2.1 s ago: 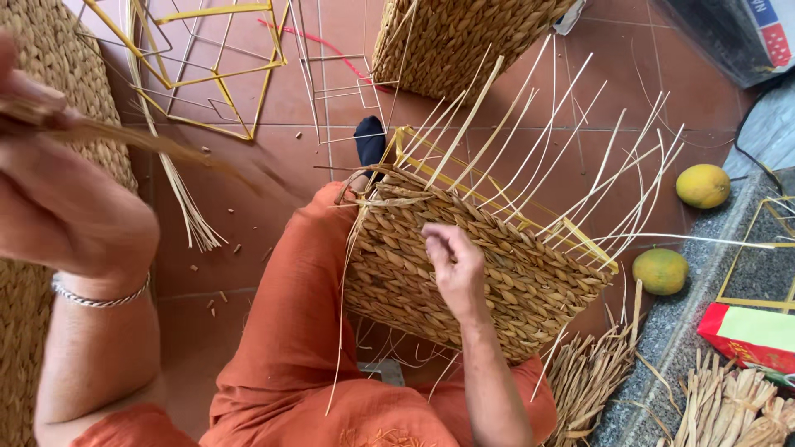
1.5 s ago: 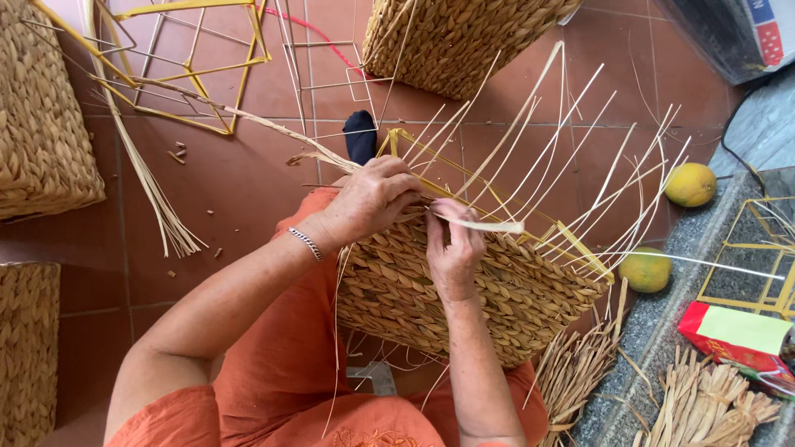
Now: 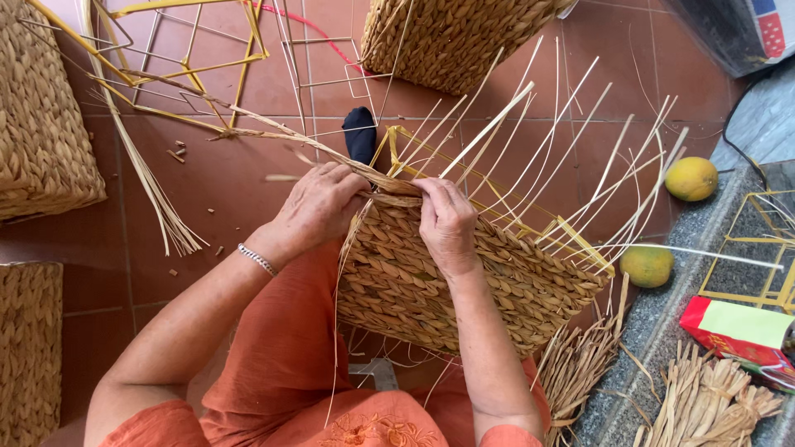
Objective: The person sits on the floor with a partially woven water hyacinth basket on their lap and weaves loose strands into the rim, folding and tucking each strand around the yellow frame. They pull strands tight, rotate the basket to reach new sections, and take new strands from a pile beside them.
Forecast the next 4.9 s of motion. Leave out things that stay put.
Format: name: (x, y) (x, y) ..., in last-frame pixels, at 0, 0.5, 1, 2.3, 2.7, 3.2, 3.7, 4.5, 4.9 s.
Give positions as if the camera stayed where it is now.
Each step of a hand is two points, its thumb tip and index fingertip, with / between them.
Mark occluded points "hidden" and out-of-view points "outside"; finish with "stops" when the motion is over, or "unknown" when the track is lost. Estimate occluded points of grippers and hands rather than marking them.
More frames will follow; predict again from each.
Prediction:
left hand: (367, 200)/(366, 189) (400, 211)/(420, 195) (424, 142)/(421, 136) (356, 210)/(354, 187) (356, 223)/(351, 205) (341, 205)/(349, 187) (331, 189)/(341, 174) (390, 213)/(405, 190) (383, 195)/(398, 176)
right hand: (424, 186)/(416, 182) (423, 185)/(424, 180) (426, 190)/(426, 180) (408, 179)/(425, 172) (409, 179)/(399, 176) (403, 179)/(397, 175) (391, 195)/(392, 186) (404, 206)/(402, 202) (398, 208)/(397, 202)

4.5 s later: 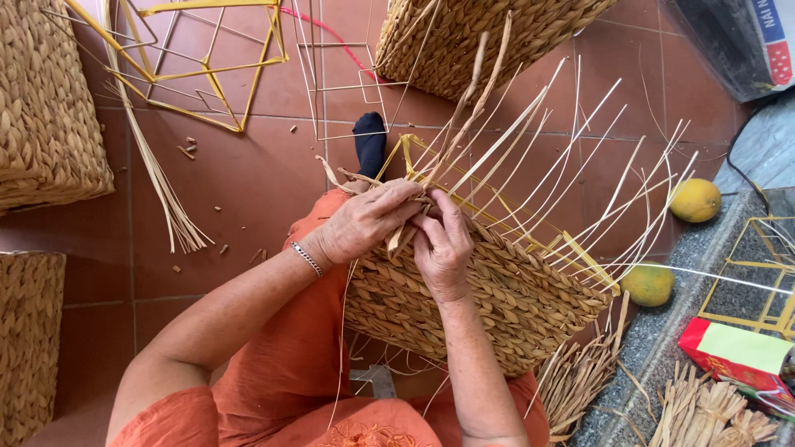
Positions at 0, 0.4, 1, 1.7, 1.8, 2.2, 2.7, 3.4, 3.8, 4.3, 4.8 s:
partially woven basket with yellow frame: (472, 283) (475, 286) (476, 286) (475, 283) (475, 282) (474, 283) (475, 282) (480, 288) (486, 291) (474, 283) (471, 283)
left hand: (403, 225)/(421, 203) (397, 206)/(413, 188) (366, 175)/(371, 180) (406, 179)/(412, 181) (407, 181)/(418, 186) (411, 177)/(418, 181) (312, 119)/(319, 116) (253, 106)/(281, 118) (445, 316)/(460, 306) (382, 231)/(392, 226) (370, 194)/(373, 191)
right hand: (417, 218)/(417, 215) (412, 220)/(411, 214) (415, 225)/(409, 218) (405, 221)/(412, 221) (399, 222)/(411, 223) (412, 206)/(420, 199) (413, 202)/(422, 194) (408, 247)/(411, 238) (433, 230)/(416, 231) (446, 229)/(440, 227) (441, 234)/(433, 230)

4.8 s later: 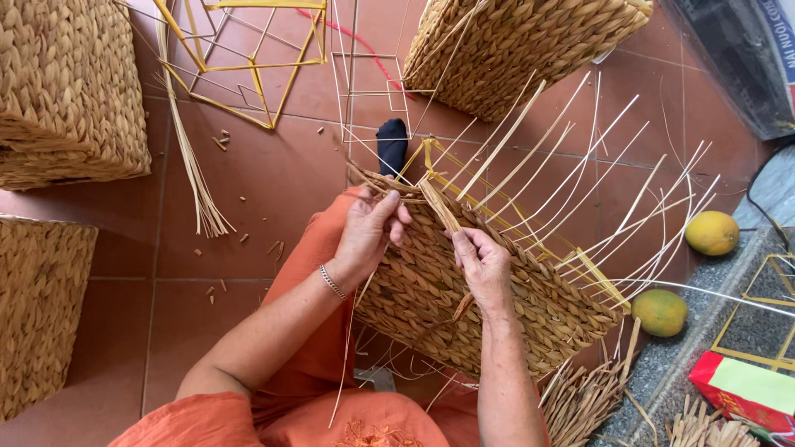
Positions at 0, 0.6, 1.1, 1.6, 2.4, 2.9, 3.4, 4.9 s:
partially woven basket with yellow frame: (482, 286) (483, 284) (484, 285) (478, 283) (477, 278) (477, 276) (477, 277) (459, 274)
left hand: (392, 193)/(394, 191) (413, 188)/(426, 175) (411, 168)/(408, 168) (420, 170)/(403, 159) (420, 169)/(428, 185) (424, 178)/(427, 179) (427, 171)/(422, 161) (425, 162)/(422, 159)
right hand: (456, 236)/(448, 232) (456, 236)/(450, 231) (458, 235)/(451, 233) (412, 247)/(414, 240) (439, 192)/(440, 180) (439, 198)/(449, 198) (439, 193)/(433, 170) (416, 166)/(411, 165)

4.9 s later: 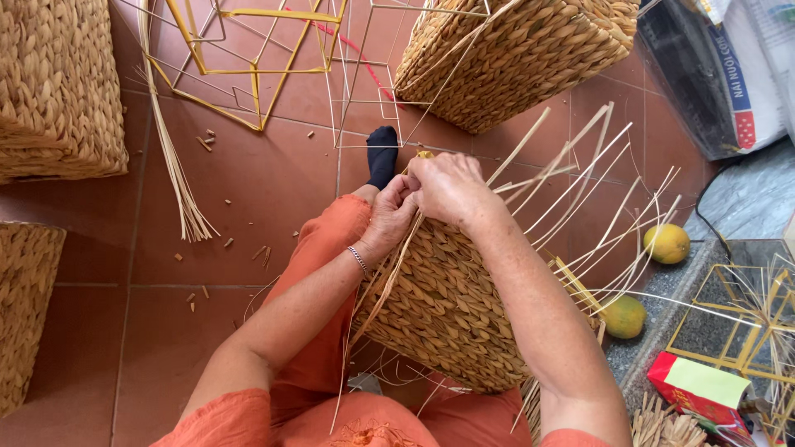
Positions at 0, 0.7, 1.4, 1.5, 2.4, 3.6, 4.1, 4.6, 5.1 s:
partially woven basket with yellow frame: (462, 296) (473, 300) (483, 302) (483, 300) (488, 306) (491, 313) (491, 310) (488, 311) (495, 311)
left hand: (429, 183)/(427, 180) (408, 240)/(439, 201) (441, 206)/(441, 202) (441, 205)/(440, 196) (445, 223)/(448, 212) (450, 216)/(463, 216) (442, 231)/(474, 217) (465, 238)/(479, 216) (447, 254)/(454, 246)
right hand: (423, 188)/(418, 187) (467, 206)/(468, 208) (447, 227)/(454, 219) (448, 221)/(463, 207) (467, 218)/(476, 216) (441, 268)/(467, 257) (467, 237)/(470, 228) (479, 237)/(480, 233) (470, 232)/(478, 231)

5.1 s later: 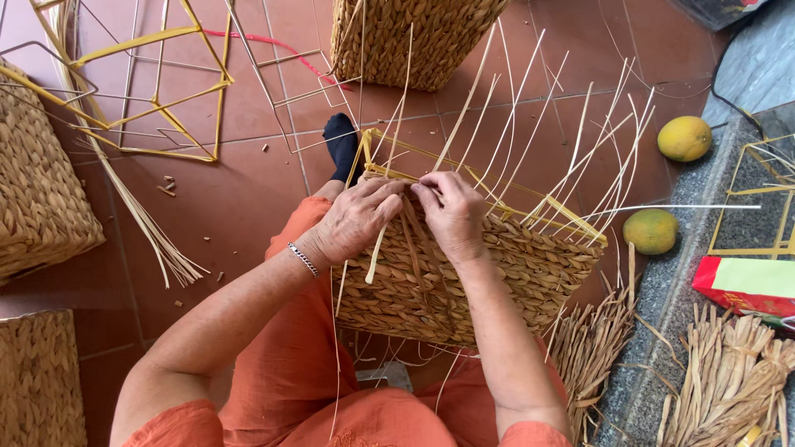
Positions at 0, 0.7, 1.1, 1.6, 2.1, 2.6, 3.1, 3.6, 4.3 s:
left hand: (391, 216)/(392, 205) (404, 180)/(423, 151) (419, 185)/(428, 179) (435, 210)/(427, 190) (409, 206)/(418, 195) (420, 193)/(437, 173) (429, 194)/(448, 187) (441, 232)/(442, 207) (436, 197)/(438, 190)
right hand: (415, 186)/(423, 182) (425, 216)/(443, 211) (429, 236)/(432, 226) (464, 203)/(464, 200) (439, 194)/(451, 194) (451, 214)/(465, 204) (444, 217)/(444, 209) (456, 199)/(458, 202) (453, 213)/(462, 215)

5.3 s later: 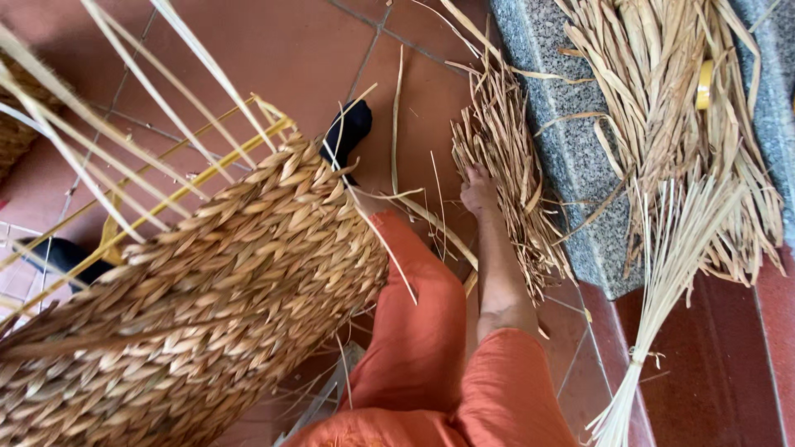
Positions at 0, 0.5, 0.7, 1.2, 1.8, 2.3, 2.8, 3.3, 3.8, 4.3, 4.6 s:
partially woven basket with yellow frame: (184, 302) (195, 302) (190, 298) (175, 305) (143, 305) (152, 286) (159, 281) (154, 284) (143, 291) (159, 286) (166, 282)
short dried water hyacinth strand: hidden (449, 149) (443, 155) (419, 166) (32, 282) hidden hidden hidden hidden hidden hidden
right hand: (460, 178)/(461, 156) (453, 159)/(459, 151) (447, 166)/(455, 150) (430, 150)/(430, 140) (43, 280)/(32, 274) (50, 256)/(53, 248) (98, 273)/(74, 248) (77, 235)/(61, 223) (86, 219)/(95, 209) (76, 224)/(85, 209) (104, 244)/(107, 234)

